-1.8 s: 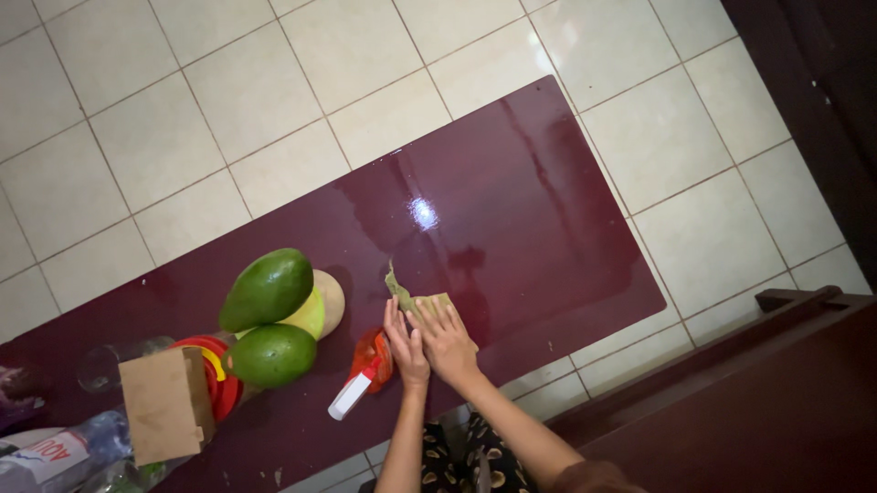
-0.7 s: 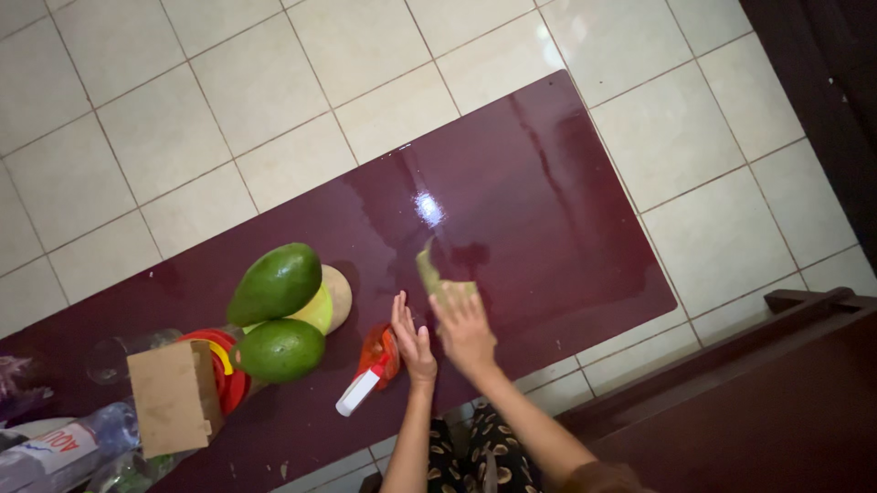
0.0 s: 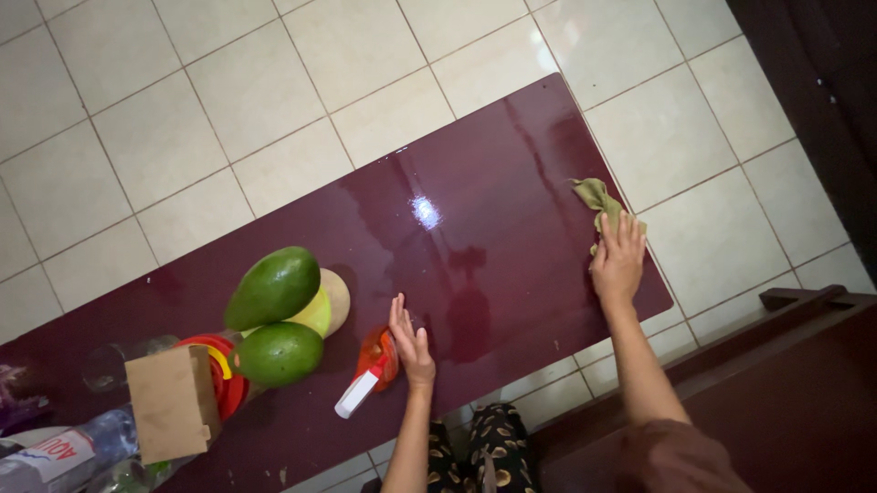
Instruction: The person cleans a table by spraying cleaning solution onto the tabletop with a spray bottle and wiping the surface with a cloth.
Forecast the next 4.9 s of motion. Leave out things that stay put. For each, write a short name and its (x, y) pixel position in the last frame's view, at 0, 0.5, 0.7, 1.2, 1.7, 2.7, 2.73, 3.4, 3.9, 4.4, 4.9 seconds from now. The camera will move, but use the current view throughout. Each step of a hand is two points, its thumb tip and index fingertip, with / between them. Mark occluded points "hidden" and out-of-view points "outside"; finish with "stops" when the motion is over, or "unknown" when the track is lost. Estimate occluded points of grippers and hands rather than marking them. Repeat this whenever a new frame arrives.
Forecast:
olive green cloth: (604, 212) (443, 281) (424, 295) (599, 211) (504, 246) (615, 210) (607, 214) (449, 290) (615, 210) (437, 293) (541, 221)
right hand: (598, 241)/(599, 214) (449, 316)/(441, 285) (431, 327)/(421, 302) (599, 242)/(598, 218) (500, 280)/(493, 256) (603, 242)/(608, 214) (591, 246)/(593, 220) (467, 318)/(451, 301) (609, 245)/(611, 215) (450, 334)/(439, 305) (550, 258)/(544, 235)

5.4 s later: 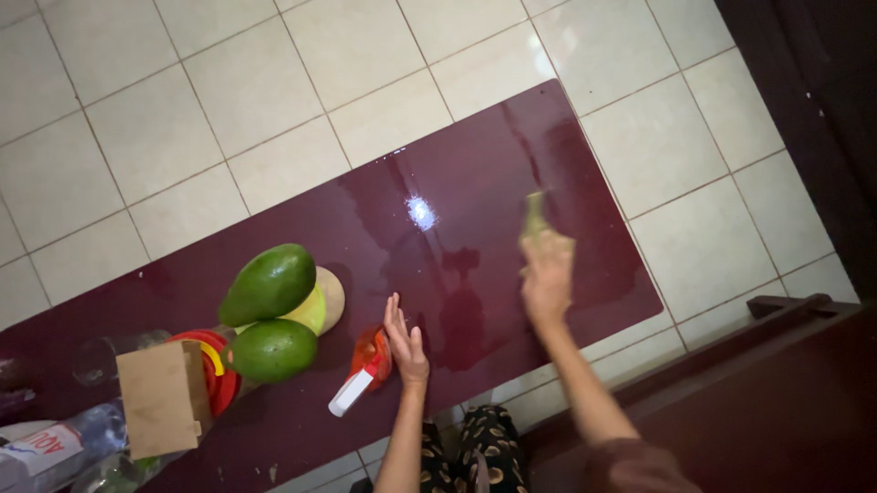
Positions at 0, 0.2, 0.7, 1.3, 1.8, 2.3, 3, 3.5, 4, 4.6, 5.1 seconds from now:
olive green cloth: (540, 231) (452, 276) (493, 254) (552, 241) (419, 311) (620, 219) (427, 332) (617, 247) (516, 300) (507, 299) (631, 250)
left hand: (416, 325)/(388, 298) (416, 326)/(388, 300) (417, 328)/(389, 301) (418, 329)/(391, 301) (418, 331)/(389, 304) (425, 342)/(396, 313) (426, 349)/(399, 321) (429, 353)/(400, 325) stops
right hand: (532, 265)/(528, 239) (452, 315)/(444, 287) (505, 290)/(498, 268) (539, 275)/(540, 249) (434, 343)/(419, 320) (615, 254)/(615, 226) (430, 368)/(420, 341) (613, 276)/(612, 251) (505, 341)/(507, 312) (514, 333)/(510, 310) (614, 283)/(621, 257)

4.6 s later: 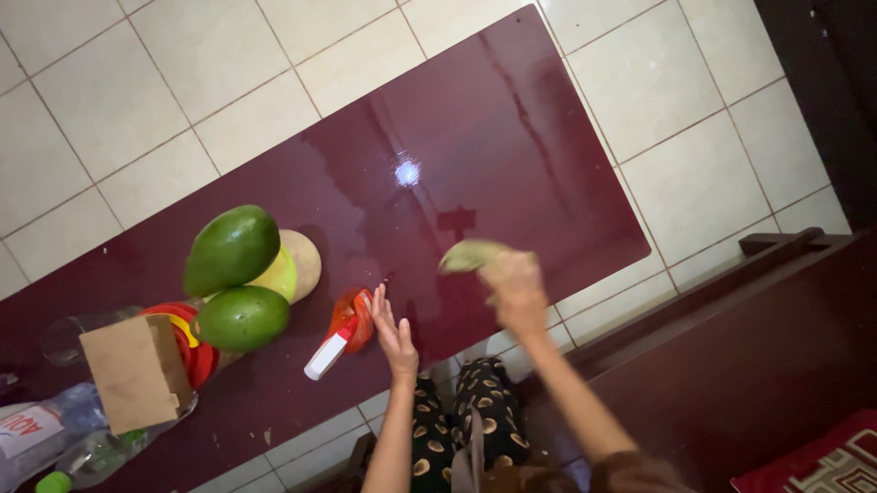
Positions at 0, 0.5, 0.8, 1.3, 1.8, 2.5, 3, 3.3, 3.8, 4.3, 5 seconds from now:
olive green cloth: (482, 257) (610, 203) (478, 264) (468, 272) (620, 211) (432, 293) (615, 197) (571, 228) (415, 296) (604, 196) (416, 282)
right hand: (490, 291)/(485, 268) (592, 238)/(599, 211) (469, 304)/(469, 278) (473, 300)/(466, 279) (597, 238)/(611, 208) (443, 327)/(427, 301) (606, 233)/(613, 204) (552, 255)/(558, 229) (420, 331)/(411, 309) (601, 229)/(603, 204) (420, 317)/(410, 290)

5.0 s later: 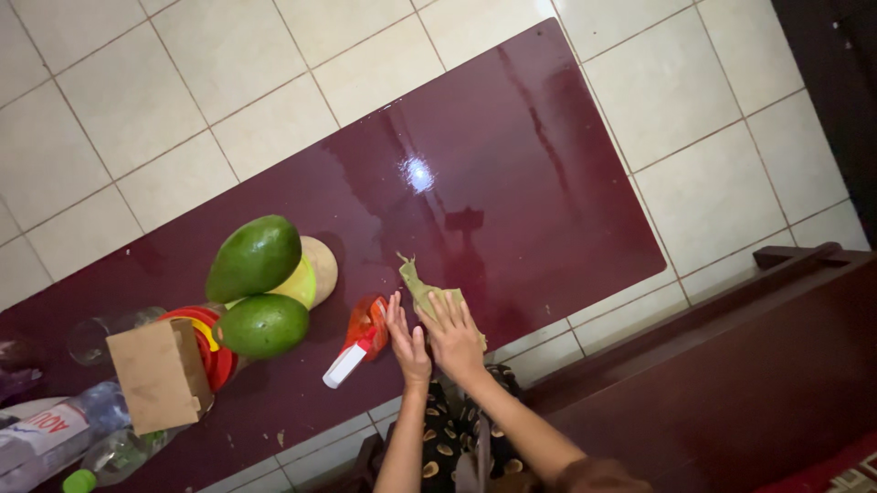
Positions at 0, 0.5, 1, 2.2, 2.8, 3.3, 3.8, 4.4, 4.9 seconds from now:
olive green cloth: (429, 294) (567, 224) (575, 231) (632, 203) (427, 301) (622, 209) (506, 247) (516, 238) (619, 207)
right hand: (433, 330)/(423, 303) (567, 260)/(565, 237) (557, 262)/(560, 236) (615, 242)/(625, 212) (426, 333)/(420, 309) (613, 242)/(618, 216) (497, 290)/(494, 262) (523, 275)/(517, 250) (601, 242)/(607, 215)

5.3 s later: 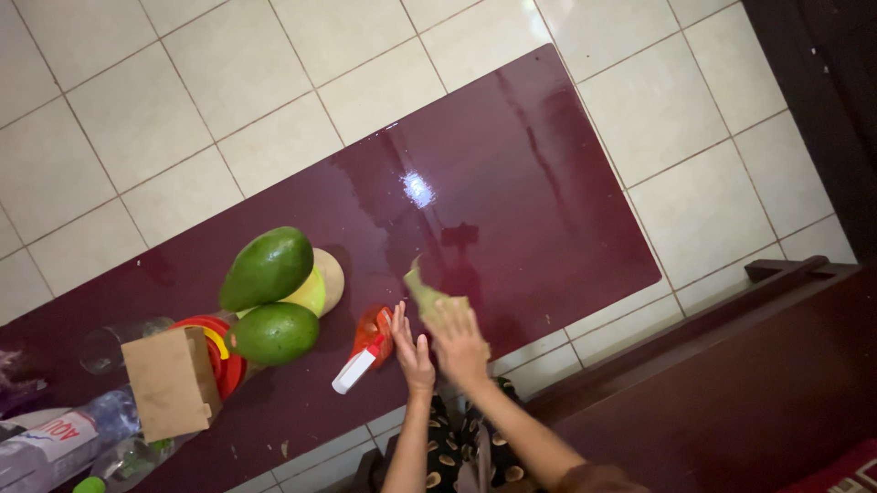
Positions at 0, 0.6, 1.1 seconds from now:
olive green cloth: (432, 299) (617, 218) (504, 265)
right hand: (439, 342)/(431, 311) (608, 249)/(614, 224) (500, 301)/(494, 276)

